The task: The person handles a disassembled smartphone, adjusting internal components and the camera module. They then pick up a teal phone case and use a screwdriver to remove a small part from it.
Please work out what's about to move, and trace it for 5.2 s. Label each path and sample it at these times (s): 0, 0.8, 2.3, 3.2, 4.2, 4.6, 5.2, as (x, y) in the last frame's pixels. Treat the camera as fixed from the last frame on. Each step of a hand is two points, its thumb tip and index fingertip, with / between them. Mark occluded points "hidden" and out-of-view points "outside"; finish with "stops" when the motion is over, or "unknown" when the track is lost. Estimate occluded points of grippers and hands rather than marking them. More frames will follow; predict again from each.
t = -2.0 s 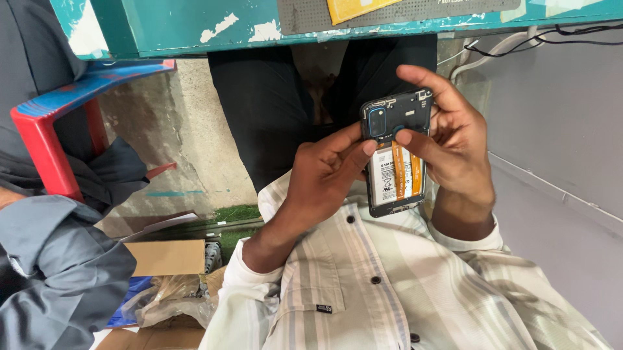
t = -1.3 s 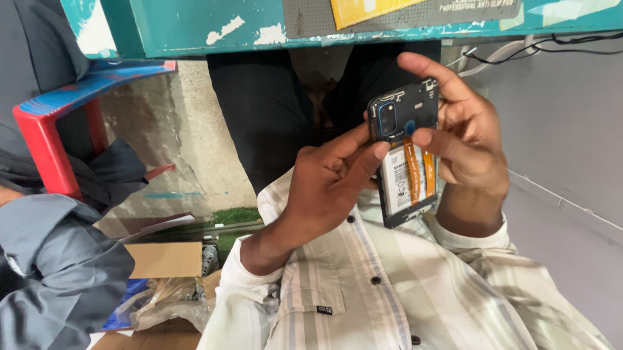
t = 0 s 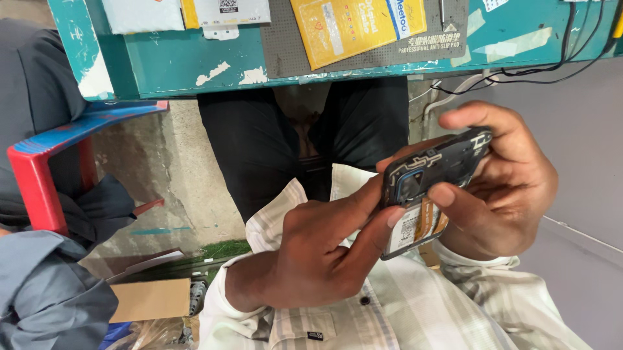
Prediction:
disassembled black smartphone: (424, 197) (413, 191) (414, 196) (405, 189) (391, 174) (385, 170) (385, 167)
left hand: (395, 219)/(393, 169) (383, 205)/(378, 154) (385, 213)/(382, 170) (379, 200)/(371, 155) (368, 178)/(362, 152) (361, 166)/(360, 143) (363, 170)/(358, 141)
right hand: (440, 182)/(455, 119) (424, 171)/(433, 119) (419, 183)/(437, 138) (411, 185)/(431, 116) (401, 161)/(402, 101) (396, 159)/(398, 92) (387, 153)/(402, 106)

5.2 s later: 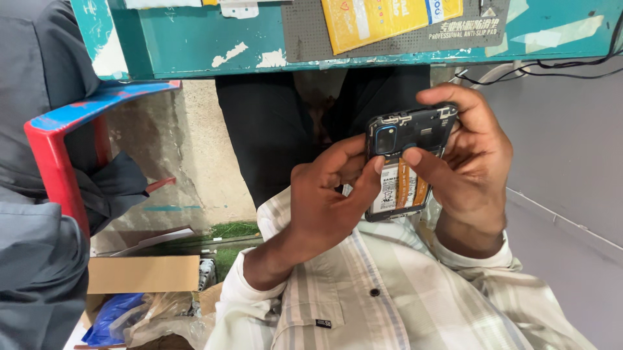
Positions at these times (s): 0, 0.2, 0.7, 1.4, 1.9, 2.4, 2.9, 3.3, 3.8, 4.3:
disassembled black smartphone: (405, 164) (406, 165) (415, 166) (443, 165) (450, 169) (421, 158) (418, 168) stops
left hand: (382, 166)/(378, 135) (381, 168)/(380, 135) (389, 180)/(384, 144) (408, 192)/(401, 160) (413, 188)/(405, 162) (397, 174)/(393, 136) (386, 170)/(395, 140) (384, 169)/(393, 137) (381, 166)/(393, 135) (379, 159)/(390, 130)
right hand: (408, 150)/(428, 101) (407, 151)/(432, 110) (411, 158)/(441, 126) (428, 166)/(462, 112) (445, 161)/(472, 113) (427, 155)/(450, 84) (429, 153)/(449, 82) (431, 152)/(452, 84) (432, 144)/(449, 85) (422, 143)/(436, 122)

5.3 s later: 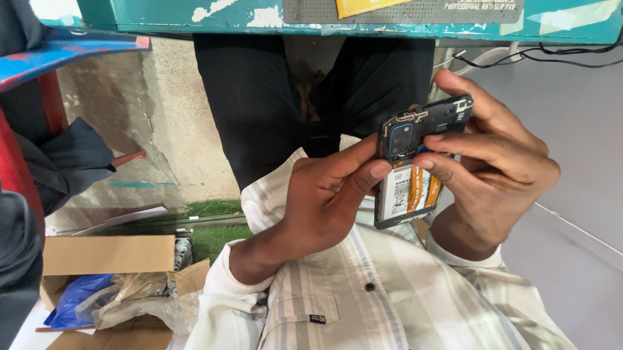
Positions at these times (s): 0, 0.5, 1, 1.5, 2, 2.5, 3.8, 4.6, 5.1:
disassembled black smartphone: (417, 163) (416, 166) (415, 165) (415, 169) (416, 163) (419, 148) (415, 146) (410, 145) (411, 144)
left hand: (382, 166)/(392, 130) (381, 167)/(391, 128) (383, 166)/(394, 129) (385, 170)/(396, 127) (387, 161)/(388, 119) (392, 146)/(389, 111) (385, 147)/(382, 116) (385, 141)/(373, 107) (385, 142)/(376, 107)
right hand: (411, 158)/(439, 131) (406, 159)/(430, 138) (423, 152)/(444, 134) (420, 153)/(439, 143) (419, 148)/(438, 137) (422, 141)/(437, 133) (420, 137)/(434, 134) (411, 138)/(429, 131) (410, 132)/(428, 127)

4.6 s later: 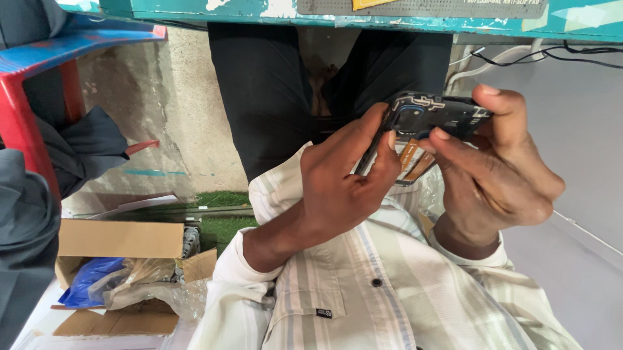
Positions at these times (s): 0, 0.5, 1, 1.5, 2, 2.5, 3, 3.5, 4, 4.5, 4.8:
disassembled black smartphone: (419, 142) (419, 141) (419, 145) (419, 153) (419, 141) (413, 144) (407, 141) (396, 135) (385, 101) outside (378, 8)
left hand: (393, 137)/(384, 104) (394, 138)/(387, 104) (390, 137)/(389, 104) (392, 151)/(397, 111) (395, 159)/(396, 123) (385, 167)/(386, 129) (380, 154)/(378, 120) (398, 151)/(378, 106) (264, 32)/outside (394, 75)/(388, 40) (394, 91)/(389, 56)
right hand: (420, 136)/(438, 129) (419, 130)/(437, 125) (417, 129)/(436, 121) (425, 135)/(452, 112) (423, 143)/(471, 43) (400, 152)/(437, 67) (411, 133)/(435, 69) (401, 139)/(432, 96) (441, 110)/(456, 80) (418, 72)/(441, 38) (437, 114)/(458, 73)

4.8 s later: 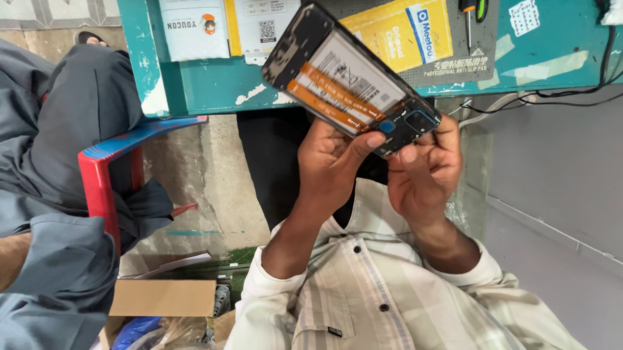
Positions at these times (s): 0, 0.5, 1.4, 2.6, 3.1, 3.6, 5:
disassembled black smartphone: (352, 83) (344, 121) (350, 172) (339, 169) (344, 154) (335, 159) (315, 104)
left hand: (373, 136)/(367, 112) (382, 171)/(367, 143) (387, 183)/(357, 160) (383, 172)/(368, 153) (387, 166)/(378, 144) (377, 165)/(371, 148) (352, 130)/(331, 108)
right hand: (411, 149)/(423, 118) (430, 187)/(450, 137) (419, 188)/(432, 164) (418, 175)/(422, 149) (424, 151)/(425, 132) (415, 157)/(412, 133) (380, 114)/(382, 85)

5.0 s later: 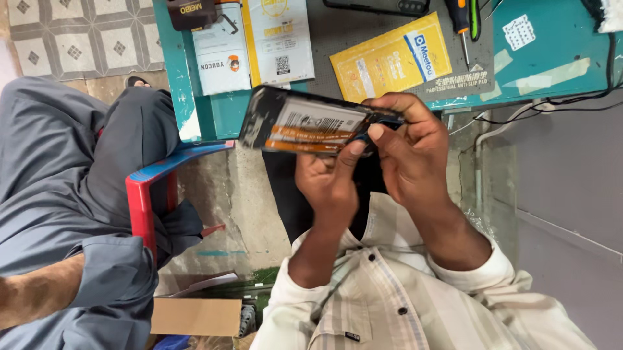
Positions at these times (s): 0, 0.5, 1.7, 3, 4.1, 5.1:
disassembled black smartphone: (321, 123) (399, 54) (406, 37) (501, 53) (392, 56) (375, 58)
yellow Meetou packet: (390, 58) (390, 58) (390, 58) (398, 56) (389, 62) (376, 57)
left hand: (356, 145)/(336, 126) (382, 87)/(384, 61) (371, 102)/(361, 27) (410, 54)/(406, 47) (363, 88)/(334, 23) (356, 97)/(343, 51)
right hand: (378, 129)/(379, 104) (446, 101)/(454, 80) (446, 56)/(476, 24) (538, 89)/(564, 48) (420, 83)/(461, 19) (402, 97)/(409, 49)

